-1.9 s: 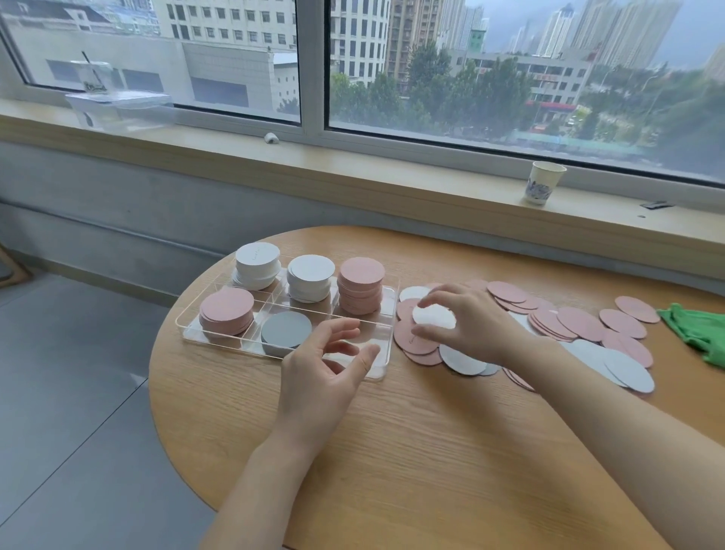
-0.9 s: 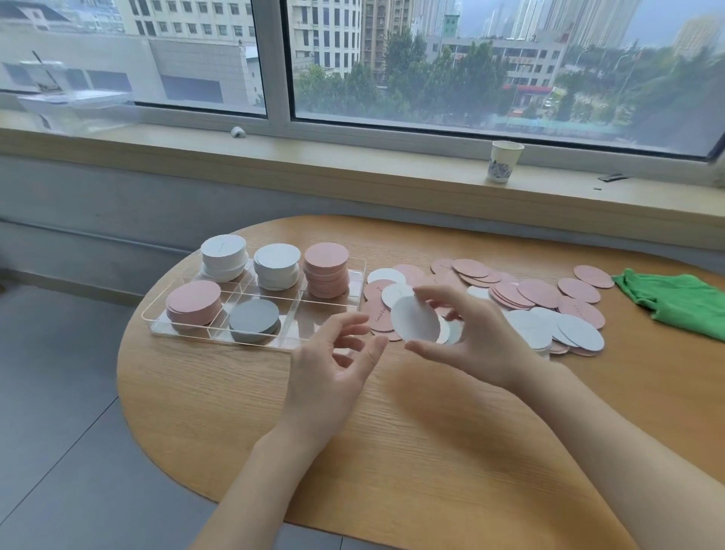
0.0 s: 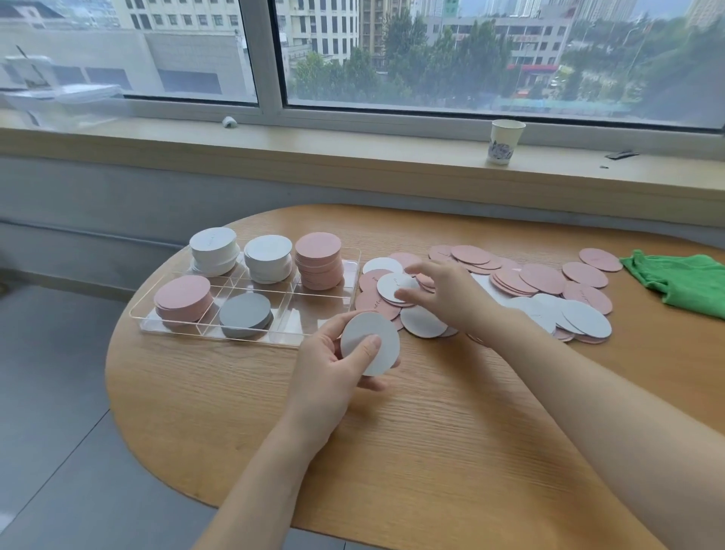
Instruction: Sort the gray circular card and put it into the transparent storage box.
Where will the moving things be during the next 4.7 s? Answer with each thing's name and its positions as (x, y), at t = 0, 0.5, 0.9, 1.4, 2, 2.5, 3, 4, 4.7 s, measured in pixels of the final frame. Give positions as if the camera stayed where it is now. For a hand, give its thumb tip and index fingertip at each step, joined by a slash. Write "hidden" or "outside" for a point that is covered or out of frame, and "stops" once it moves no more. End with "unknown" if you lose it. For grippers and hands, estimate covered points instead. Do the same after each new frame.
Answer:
stack of light gray round cards: (370, 344) (364, 339) (366, 347) (392, 357) (384, 350) (379, 351) (376, 350) (376, 347) (355, 339)
light gray round card: (397, 287) (402, 280) (403, 334) (404, 356) (387, 351) (381, 351) (377, 351) hidden hidden
light gray round card: (423, 321) (423, 321) (423, 321) (423, 321) (423, 321) (429, 322) (418, 325) (378, 347) (355, 338)
left hand: (377, 338)/(374, 316) (367, 334)/(369, 308) (379, 337)/(382, 306) (393, 359)/(401, 321) (379, 350)/(389, 315) (374, 350)/(383, 317) (380, 353)/(380, 314) (380, 354)/(379, 311) (353, 347)/(358, 302)
right hand: (396, 294)/(406, 272) (411, 276)/(411, 263) (423, 324)/(424, 315) (414, 344)/(422, 339) (436, 316)/(446, 307) (422, 326)/(434, 300) (437, 312)/(435, 308) (418, 302)/(423, 310) (369, 277)/(390, 252)

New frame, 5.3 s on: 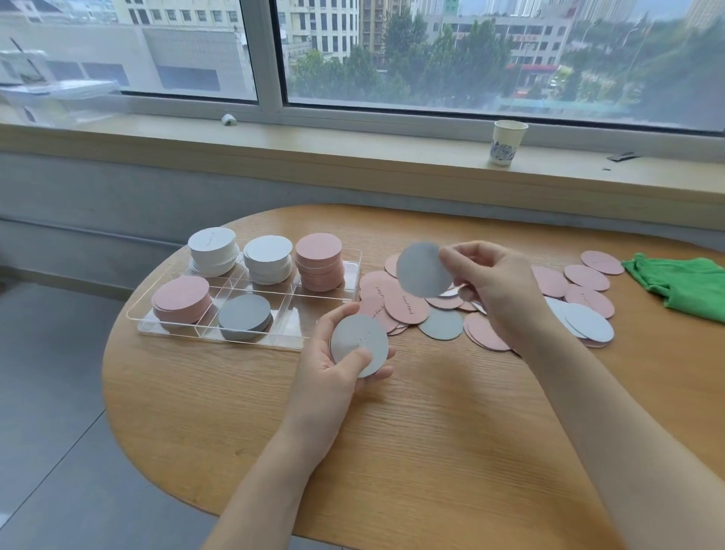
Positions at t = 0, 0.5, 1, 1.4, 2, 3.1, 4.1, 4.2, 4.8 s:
stack of light gray round cards: (359, 345) (366, 354) (357, 350) (358, 352) (361, 354) (391, 353) (471, 367) (471, 370) (464, 364)
light gray round card: (424, 269) (366, 354) (357, 350) (358, 352) (361, 354) (387, 353) hidden hidden hidden
pink round card: (407, 306) (407, 306) (410, 324) (419, 368) stops
light gray round card: hidden hidden hidden (406, 310) (404, 308) (430, 358) (472, 367) (473, 370) (459, 365)
light gray round card: hidden (531, 320) (531, 320) (531, 320) (531, 320) (531, 320) (533, 322) (535, 322) (496, 363)
left hand: (369, 350)/(365, 307) (367, 352)/(374, 312) (355, 348)/(361, 310) (358, 351)/(364, 311) (361, 352)/(368, 313) (390, 340)/(400, 312) (475, 361)/(481, 322) (474, 363)/(480, 324) (482, 341)/(476, 321)
right hand: (442, 254)/(444, 259) (405, 329)/(406, 327) (392, 345)/(402, 305) (400, 328)/(412, 306) (390, 321)/(408, 301) (457, 356)/(457, 354) (520, 330)/(544, 299) (525, 332)/(546, 301) (501, 364)/(511, 369)

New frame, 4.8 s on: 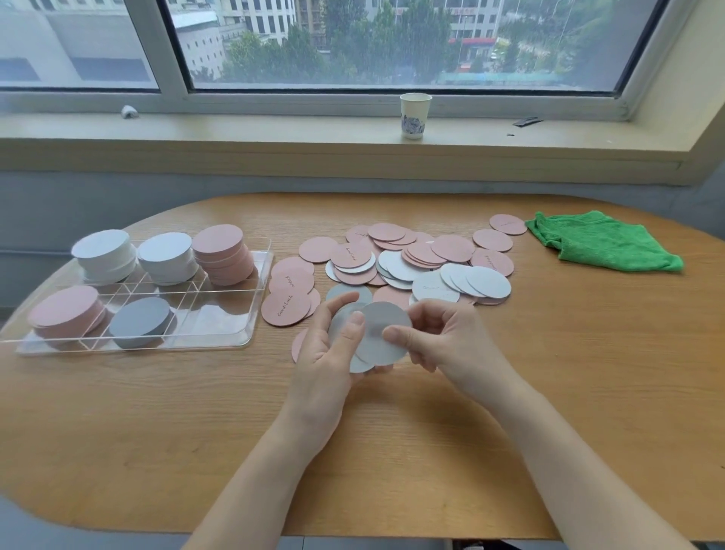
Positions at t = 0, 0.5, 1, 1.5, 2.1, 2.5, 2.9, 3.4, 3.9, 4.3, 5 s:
stack of light gray round cards: (352, 338) (366, 340) (371, 340) (368, 339) (370, 343) (373, 342) (367, 340) (376, 345) (383, 347) (380, 344) (372, 345)
light gray round card: (382, 332) (367, 340) (372, 340) (368, 339) hidden hidden hidden hidden hidden hidden hidden
light gray round card: (489, 282) (485, 281) (481, 280) (453, 303) (372, 343) (374, 342) (368, 340) hidden hidden hidden hidden
light gray round card: (469, 280) (469, 280) (469, 280) (469, 280) (469, 280) (470, 277) (455, 302) (383, 345) (386, 347) (384, 344) hidden
light gray round card: hidden hidden hidden hidden hidden hidden hidden (470, 286) (468, 282) (458, 304) (374, 345)
left hand: (367, 313)/(364, 294) (365, 334)/(366, 297) (371, 335)/(374, 299) (367, 333)/(373, 299) (375, 344)/(377, 305) (379, 342)/(379, 301) (374, 339)/(371, 301) (389, 348)/(381, 306) (393, 353)/(389, 306) (389, 350)/(383, 303) (383, 351)/(382, 309)
right hand: (386, 332)/(398, 336) (428, 291)/(437, 273) (461, 293)/(488, 267) (469, 292)/(471, 287) (423, 297)/(430, 296) (450, 283)/(481, 261) (462, 285)/(463, 283) (386, 331)/(405, 332) (445, 290)/(469, 271) (466, 289)/(472, 289) (404, 318)/(414, 318)

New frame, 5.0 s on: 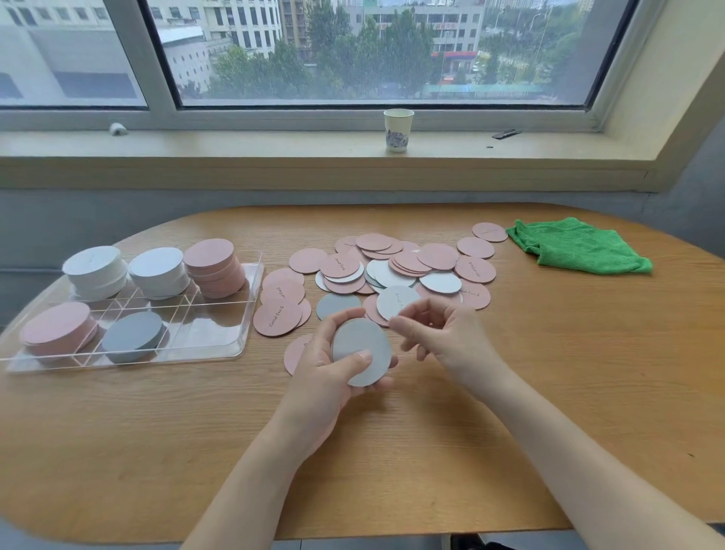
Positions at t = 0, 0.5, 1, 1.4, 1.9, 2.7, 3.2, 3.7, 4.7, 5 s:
stack of light gray round cards: (361, 352) (360, 349) (346, 347) (349, 352) (297, 359) (329, 357) (348, 356) (356, 355) (354, 361) (355, 361)
dark gray round card: (336, 305) (336, 305) (336, 305) (336, 305) (334, 309) (318, 318) stops
light gray round card: (362, 352) (361, 349) (342, 349) hidden hidden hidden hidden hidden hidden hidden
light gray round card: (397, 302) (400, 305) (376, 335) (351, 350) (297, 359) (330, 357) (348, 356) (357, 355) hidden hidden
light gray round card: (441, 282) (441, 282) (441, 282) (441, 282) (441, 282) (441, 282) (441, 282) (444, 280) (356, 361) (357, 361)
left hand: (371, 357)/(370, 316) (370, 355)/(369, 313) (360, 358)/(356, 308) (357, 358)/(357, 313) (300, 358)/(297, 323) (336, 359)/(332, 319) (354, 356)/(351, 317) (361, 354)/(357, 317) (361, 356)/(356, 323) (361, 356)/(358, 324)
right hand: (390, 324)/(401, 324) (400, 307)/(417, 293) (393, 328)/(404, 328) (367, 341)/(379, 339) (331, 313)/(358, 289) (412, 330)/(423, 313) (429, 310)/(436, 305) (427, 284)/(453, 267) (401, 322)/(413, 319) (432, 295)/(452, 275)

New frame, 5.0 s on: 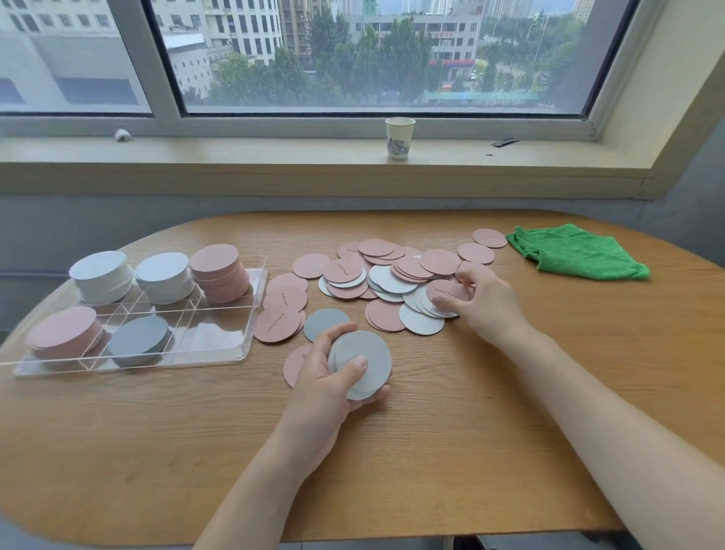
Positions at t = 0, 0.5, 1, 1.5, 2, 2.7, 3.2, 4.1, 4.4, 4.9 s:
pink round card: (447, 293) (478, 294) (480, 296) (483, 299) stops
light gray round card: hidden (441, 300) (438, 299) (440, 316) (372, 362) (374, 366) (358, 358) hidden hidden hidden
light gray round card: hidden hidden hidden hidden (425, 299) (420, 298) (407, 325) (361, 361) (361, 362) (348, 357)
light gray round card: (420, 322) (420, 322) (420, 322) (420, 322) (420, 322) (420, 322) (420, 322) (419, 315) (420, 314) (382, 346)
left hand: (366, 359)/(363, 329) (370, 359)/(367, 327) (370, 358)/(368, 327) (367, 357)/(361, 325) (367, 353)/(362, 323) (375, 363)/(368, 326) (360, 356)/(348, 323) (363, 354)/(358, 326) (364, 355)/(358, 327) (349, 339)/(348, 317)
right hand: (434, 300)/(454, 280) (475, 291)/(486, 273) (425, 310)/(427, 283) (431, 295)/(438, 294) (369, 345)/(387, 341) (401, 306)/(429, 286) (399, 351)/(414, 298) (407, 328)/(430, 302) (412, 327)/(432, 300) (391, 332)/(404, 323)

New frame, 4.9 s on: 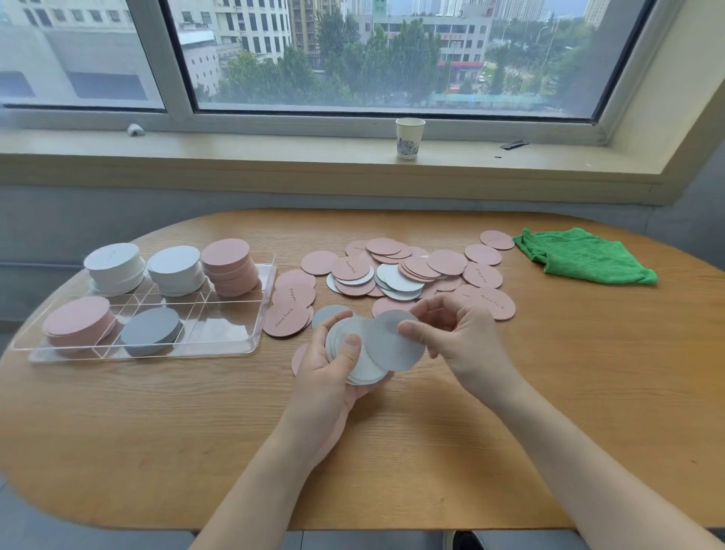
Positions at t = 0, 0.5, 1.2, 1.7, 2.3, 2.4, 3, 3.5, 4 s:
stack of light gray round cards: (357, 352) (362, 354) (364, 354) (348, 350) (358, 352) (357, 351) (360, 353) (349, 355) (337, 352)
light gray round card: (395, 339) (363, 353) (364, 351) (346, 346) hidden hidden hidden hidden hidden
light gray round card: (397, 276) (397, 276) (395, 275) (392, 298) (362, 352) (361, 351) (363, 352) (352, 354) (339, 351)
light gray round card: hidden hidden hidden hidden (390, 273) (390, 273) (389, 272) (387, 280) (387, 317)
left hand: (358, 334)/(357, 313) (368, 343)/(364, 317) (370, 345)/(365, 318) (357, 334)/(344, 314) (368, 341)/(359, 314) (366, 340)/(356, 313) (371, 345)/(361, 316) (365, 339)/(349, 317) (336, 333)/(333, 319)
right hand: (400, 328)/(412, 320) (396, 298)/(403, 290) (402, 287)/(404, 284) (413, 278)/(409, 286) (374, 325)/(376, 330) (381, 308)/(383, 313) (391, 280)/(392, 272) (398, 284)/(395, 281) (398, 339)/(402, 332)

